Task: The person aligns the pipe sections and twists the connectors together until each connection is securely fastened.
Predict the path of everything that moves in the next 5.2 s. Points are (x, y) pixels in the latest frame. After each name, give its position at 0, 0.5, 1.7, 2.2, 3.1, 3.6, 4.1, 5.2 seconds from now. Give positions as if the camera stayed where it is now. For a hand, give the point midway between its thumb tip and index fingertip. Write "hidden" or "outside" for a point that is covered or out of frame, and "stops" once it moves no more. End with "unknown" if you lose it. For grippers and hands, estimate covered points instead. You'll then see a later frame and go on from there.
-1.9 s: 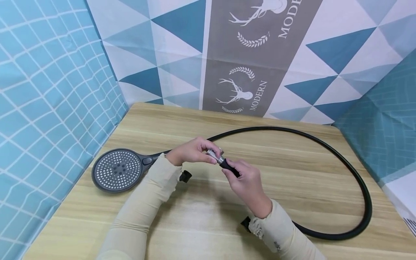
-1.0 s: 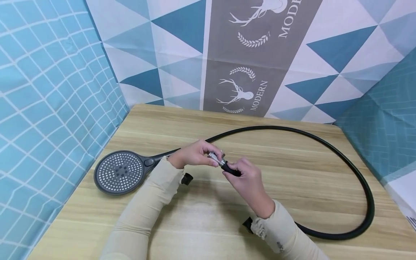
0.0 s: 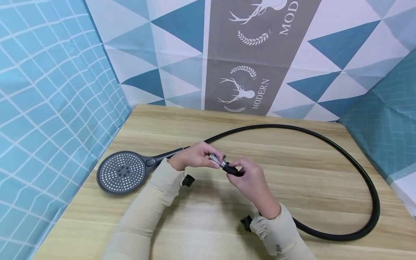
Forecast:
right hand: (226, 171) (225, 169) (227, 168) (227, 166) (222, 167) (223, 165) (226, 168) (224, 160)

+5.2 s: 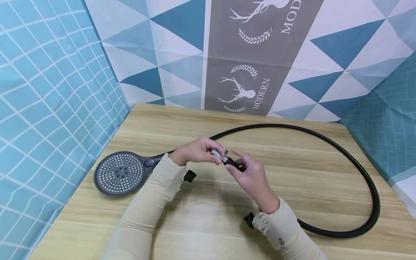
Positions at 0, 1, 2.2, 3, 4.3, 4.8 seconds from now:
left hand: (218, 162) (219, 162) (216, 161) (215, 161) (218, 164) (218, 153)
right hand: (225, 161) (225, 165) (225, 167) (223, 166) (221, 169) (223, 165)

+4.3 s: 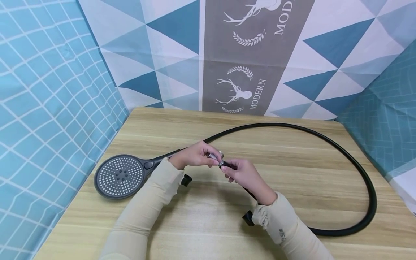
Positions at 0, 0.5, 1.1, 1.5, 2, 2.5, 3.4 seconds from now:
chrome angle valve: (216, 157) (219, 150) (216, 148) (214, 150) (214, 155) (212, 158) hidden
left hand: (215, 165) (214, 153) (214, 149) (214, 151) (212, 155) (210, 158) unknown
right hand: (218, 169) (220, 165) (227, 170) (224, 170) (217, 168) (215, 172) unknown

